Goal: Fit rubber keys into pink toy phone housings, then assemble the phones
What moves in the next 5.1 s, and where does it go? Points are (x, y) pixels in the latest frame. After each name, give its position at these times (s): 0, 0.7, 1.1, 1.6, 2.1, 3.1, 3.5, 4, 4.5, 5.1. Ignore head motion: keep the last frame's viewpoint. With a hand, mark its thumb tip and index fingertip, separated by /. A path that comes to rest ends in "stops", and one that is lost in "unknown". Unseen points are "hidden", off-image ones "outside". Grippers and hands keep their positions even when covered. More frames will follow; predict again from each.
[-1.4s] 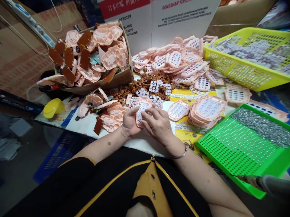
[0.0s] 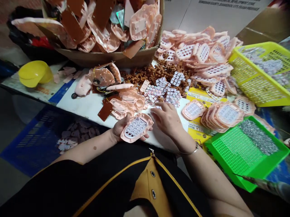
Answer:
pink toy phone front housing: (136, 128) (137, 126) (139, 123) (146, 118) (148, 117) (192, 110) stops
pink toy phone front housing: (217, 71) (217, 71) (217, 71) (217, 71) (217, 71) (217, 71) (215, 70) (220, 74) (152, 119) (138, 123)
white rubber keypad: (137, 127) (140, 124) (140, 119) (147, 115) (149, 115) (178, 112) (194, 110) stops
left hand: (128, 114)/(148, 122) (130, 112)/(149, 121) (132, 107)/(150, 115) (140, 103)/(156, 111) (143, 106)/(155, 113) (153, 116)/(159, 118) (157, 119)/(161, 123) (156, 120)/(160, 123) (146, 116)/(155, 110) (126, 107)/(147, 117)
right hand: (152, 112)/(150, 111) (160, 119)/(157, 119) (162, 129)/(158, 124) (166, 132)/(164, 129) (147, 133)/(142, 131) (192, 109)/(192, 114) (207, 81)/(205, 79) (233, 68)/(233, 66) (162, 121)/(161, 117) (154, 106)/(153, 108)

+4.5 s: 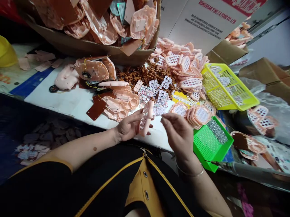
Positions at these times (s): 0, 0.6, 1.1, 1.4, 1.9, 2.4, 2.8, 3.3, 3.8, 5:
pink toy phone front housing: (146, 118) (132, 123) (141, 120) (141, 119) (142, 122) (142, 122) (141, 122) (141, 123) (142, 121) (141, 119)
white rubber keypad: hidden hidden hidden hidden hidden hidden hidden (166, 97) (167, 100) (150, 118)
left hand: (144, 115)/(151, 109) (124, 105)/(143, 116) (131, 104)/(153, 115) (130, 103)/(153, 115) (141, 107)/(150, 115) (140, 110)/(149, 115) (139, 112)/(148, 114) (139, 112)/(148, 114) (139, 112)/(149, 114) (138, 108)/(148, 115)
right hand: (159, 121)/(158, 117) (148, 106)/(146, 108) (143, 134)/(138, 132) (138, 141)/(137, 133) (174, 91)/(174, 96) (175, 86)/(176, 86) (180, 81)/(185, 71) (169, 101)/(166, 100) (175, 102)/(173, 103) (155, 125)/(152, 120)

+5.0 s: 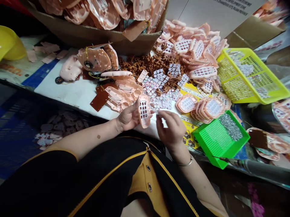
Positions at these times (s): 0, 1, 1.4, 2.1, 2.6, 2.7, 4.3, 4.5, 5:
pink toy phone front housing: (144, 111) (144, 110) (189, 100) stops
pink toy phone front housing: (203, 72) (203, 72) (203, 72) (203, 72) (204, 68) (204, 68) (130, 77) (130, 98) (134, 110)
white rubber keypad: (154, 110) (144, 108) (190, 99) (189, 102) stops
left hand: (141, 99)/(152, 106) (138, 95)/(153, 104) (144, 102)/(154, 104) (173, 109)/(178, 100) (175, 104)/(175, 101) (174, 104)/(174, 101) (144, 97)/(132, 54) (134, 100)/(141, 82) (134, 124)/(144, 102)
right hand: (158, 117)/(155, 111) (144, 126)/(139, 118) (184, 104)/(184, 103) unknown

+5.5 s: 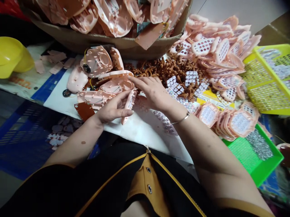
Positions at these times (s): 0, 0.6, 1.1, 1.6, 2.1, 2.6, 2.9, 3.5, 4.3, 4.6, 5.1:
pink toy phone front housing: (130, 105) (123, 115) (139, 125) (144, 125) (143, 124) (147, 121) (147, 120) (155, 132) (153, 139) (152, 135) (153, 131)
white rubber keypad: hidden hidden hidden hidden hidden hidden hidden (191, 132) (169, 126) (167, 125) (165, 124)
bunch of pink phone back shells: (116, 82) (118, 88) stops
left hand: (132, 112)/(137, 92) (116, 116)/(131, 102) (134, 118)/(145, 110) (140, 120)/(151, 110) (136, 119)/(150, 114) (141, 120)/(151, 110) (141, 119)/(151, 109) (149, 128)/(157, 115) (147, 144)/(160, 124) (143, 136)/(158, 125) (148, 132)/(157, 120)
right hand: (137, 94)/(130, 80) (145, 115)/(143, 114) (163, 115)/(159, 114) (150, 137)/(143, 135) (141, 149)/(138, 136) (174, 88)/(174, 88) (173, 85)/(176, 81) (194, 133)/(190, 125) (177, 126)/(173, 124) (171, 126)/(168, 118) (171, 135)/(167, 128)

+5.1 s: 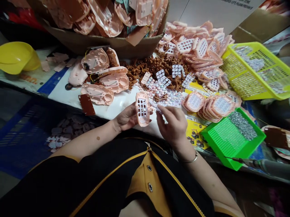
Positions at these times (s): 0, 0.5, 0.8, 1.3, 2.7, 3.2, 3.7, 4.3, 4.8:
pink toy phone front housing: (143, 108) (144, 109) (143, 108) (144, 110) (196, 99) stops
pink toy phone front housing: hidden hidden hidden hidden hidden (206, 72) (210, 58) (145, 99) (128, 105)
white rubber keypad: (154, 105) (144, 107) (143, 108) (143, 110) (196, 99) stops
left hand: (138, 108)/(148, 103) (141, 111)/(148, 104) (140, 111)/(148, 105) (140, 110)/(149, 106) (147, 105)/(155, 106) (147, 105)/(154, 106) (151, 109)/(155, 105) (137, 85)/(156, 94) (123, 100)/(136, 97)
right hand: (159, 113)/(155, 107) (147, 117)/(145, 108) (141, 121)/(143, 109) (135, 131)/(142, 108) (214, 72)/(212, 70) (210, 76)/(205, 74) (228, 44)/(225, 49) (152, 112)/(145, 111) (152, 107)/(151, 106)

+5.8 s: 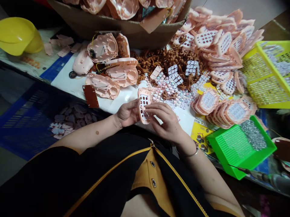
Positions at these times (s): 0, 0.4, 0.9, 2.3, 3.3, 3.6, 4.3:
pink toy phone front housing: (145, 105) (146, 107) (145, 105) (155, 112) (154, 112) (154, 111) (157, 110)
white rubber keypad: hidden hidden hidden (184, 115) (155, 114) (156, 115) (156, 110)
small white rubber key strip: (146, 110) (155, 116) (147, 117) (152, 125) hidden hidden hidden
left hand: (141, 100)/(147, 102) (146, 107)/(152, 103) (142, 98)/(153, 102) (151, 110)/(162, 106) (151, 108)/(162, 110) (151, 105)/(162, 108) (153, 105)/(163, 107)
right hand: (150, 117)/(143, 113) (147, 112)/(146, 112) (151, 121)/(146, 119) (185, 121)/(189, 110) (157, 124)/(153, 116) (161, 123)/(156, 116) (156, 127)/(155, 116)

